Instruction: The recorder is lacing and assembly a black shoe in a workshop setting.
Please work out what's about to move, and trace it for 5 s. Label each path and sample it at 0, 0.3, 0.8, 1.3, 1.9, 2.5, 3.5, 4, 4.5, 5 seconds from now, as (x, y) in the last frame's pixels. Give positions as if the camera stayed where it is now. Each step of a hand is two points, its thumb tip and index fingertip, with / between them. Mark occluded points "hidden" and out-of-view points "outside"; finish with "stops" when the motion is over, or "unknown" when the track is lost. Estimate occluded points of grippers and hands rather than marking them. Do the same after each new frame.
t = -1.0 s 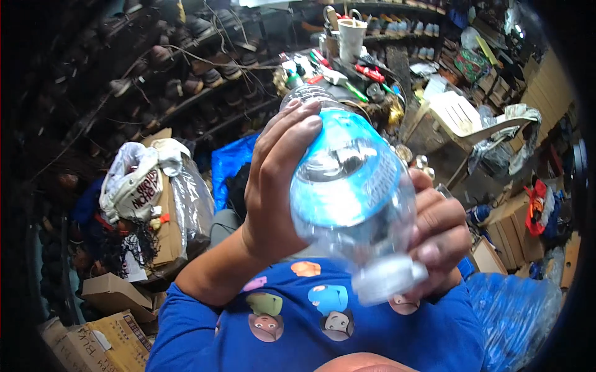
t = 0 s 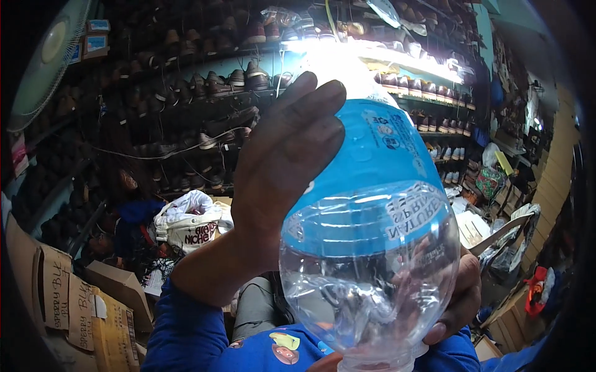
clear plastic water bottle with blue label: (363, 200) (359, 205) (370, 272) (374, 266) (369, 274) (372, 283) (365, 307) (340, 299) stops
white bottle cap: hidden hidden (383, 242) (396, 250) (389, 264) (390, 272) hidden hidden hidden hidden
black shoe upper with lace: (277, 298) (277, 298) (277, 298) (277, 298) (277, 298) (277, 298) (277, 298) (275, 274) (277, 281) (284, 286)
left hand: (341, 174)/(345, 135) (339, 176)/(336, 135) (363, 293)/(363, 252) (366, 283)/(366, 255) (364, 286)/(367, 264) (360, 299)/(364, 270) unknown
right hand: (415, 333)/(422, 323) (401, 341)/(430, 335) (393, 257)/(385, 242) (402, 243)/(389, 248) (389, 254)/(382, 261) (381, 275)/(383, 271) (370, 305)/(377, 296) (285, 287)/(286, 280) (304, 285)/(314, 287) (311, 281)/(318, 281)

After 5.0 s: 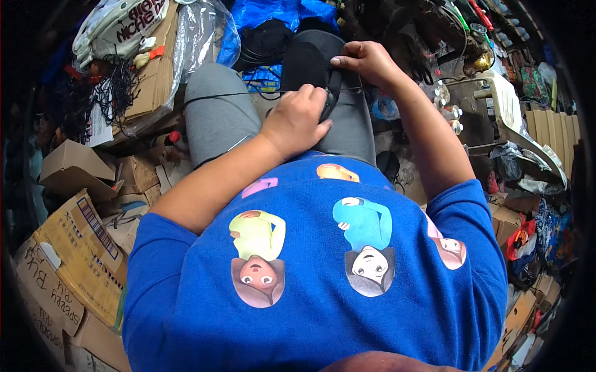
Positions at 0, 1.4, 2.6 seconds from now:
black shoe upper with lace: (312, 77) (296, 74) (305, 76)
left hand: (323, 120)/(319, 98) (288, 109)/(281, 95) (297, 125)/(283, 98)
right hand: (329, 59)/(339, 62) (307, 76)/(329, 69) (319, 71)/(328, 64)

